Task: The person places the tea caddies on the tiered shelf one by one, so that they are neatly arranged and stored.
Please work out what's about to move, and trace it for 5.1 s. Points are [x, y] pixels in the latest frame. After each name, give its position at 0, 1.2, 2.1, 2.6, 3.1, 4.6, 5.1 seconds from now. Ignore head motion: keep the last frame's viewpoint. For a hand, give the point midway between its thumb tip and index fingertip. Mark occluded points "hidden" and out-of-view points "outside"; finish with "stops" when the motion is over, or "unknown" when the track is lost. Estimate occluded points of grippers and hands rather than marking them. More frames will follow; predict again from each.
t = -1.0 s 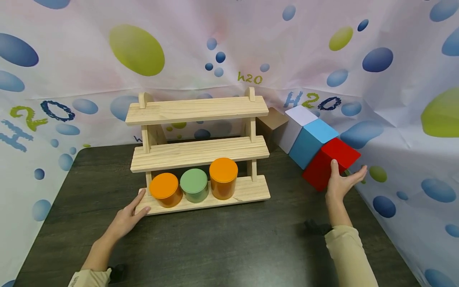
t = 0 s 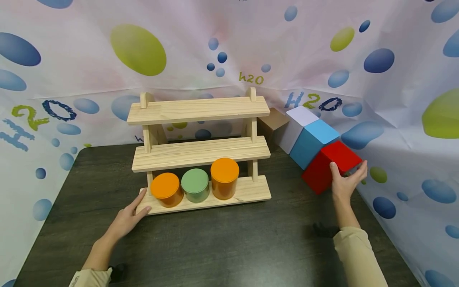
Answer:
red rectangular tea caddy: [331, 166] [321, 165] [288, 135] [257, 128] [229, 128] [167, 138] [168, 135]
right hand: [351, 161] [340, 159] [308, 133] [274, 127] [242, 129] [178, 125] [178, 118]

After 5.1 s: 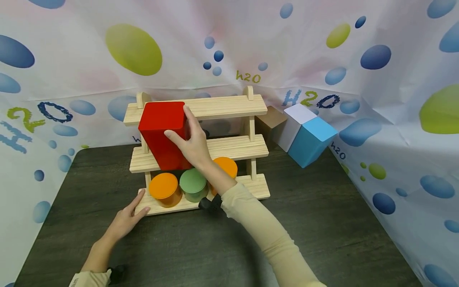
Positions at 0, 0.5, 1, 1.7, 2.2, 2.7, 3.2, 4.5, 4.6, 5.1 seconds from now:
red rectangular tea caddy: [164, 135] [164, 134] [157, 132] [150, 130] stops
right hand: [174, 118] [177, 131] [173, 131] [167, 130] [167, 131] [177, 129] [198, 122] [261, 134] [265, 133] [276, 130]

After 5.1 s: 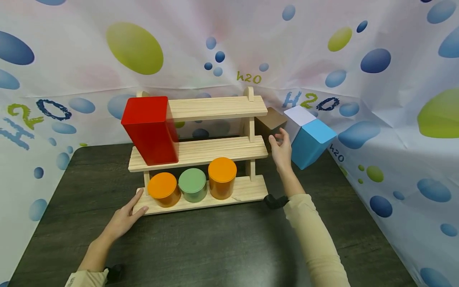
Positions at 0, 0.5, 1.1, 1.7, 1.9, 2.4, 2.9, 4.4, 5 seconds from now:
gold rectangular tea caddy: [270, 125] [270, 125] [270, 125] [270, 128] [270, 129] [275, 143] [277, 143] [277, 121] [237, 122]
right hand: [276, 131] [274, 124] [273, 128] [272, 129] [273, 129] [282, 138] [286, 140] [294, 110] [254, 111]

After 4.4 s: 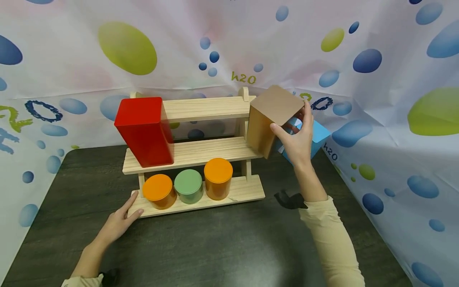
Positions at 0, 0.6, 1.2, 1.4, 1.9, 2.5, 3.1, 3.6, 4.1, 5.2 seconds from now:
gold rectangular tea caddy: [273, 120] [232, 123] [208, 126] [205, 127] [198, 127] [187, 128] stops
right hand: [289, 109] [249, 111] [225, 112] [220, 110] [212, 113] [200, 119] [197, 119] [200, 125] [222, 128] [312, 138]

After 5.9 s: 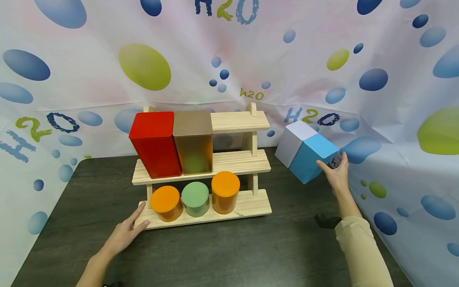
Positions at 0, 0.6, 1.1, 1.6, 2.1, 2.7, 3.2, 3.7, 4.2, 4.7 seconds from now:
blue rectangular tea caddy: [313, 158] [313, 158] [314, 158] [314, 159] [313, 163] [308, 167] [307, 166] [306, 164] [309, 146] [300, 130]
right hand: [333, 155] [331, 153] [330, 151] [330, 153] [329, 158] [323, 162] [323, 161] [322, 156] [328, 139] [322, 123]

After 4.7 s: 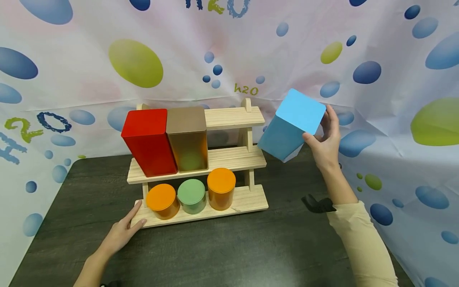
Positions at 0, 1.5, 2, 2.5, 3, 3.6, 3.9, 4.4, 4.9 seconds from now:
blue rectangular tea caddy: [292, 124] [240, 99] [234, 95] [227, 91] [217, 89] [200, 87] [190, 86] [172, 83] [160, 83]
right hand: [316, 117] [260, 76] [250, 70] [240, 70] [229, 73] [213, 66] [203, 65] [183, 67] [170, 70]

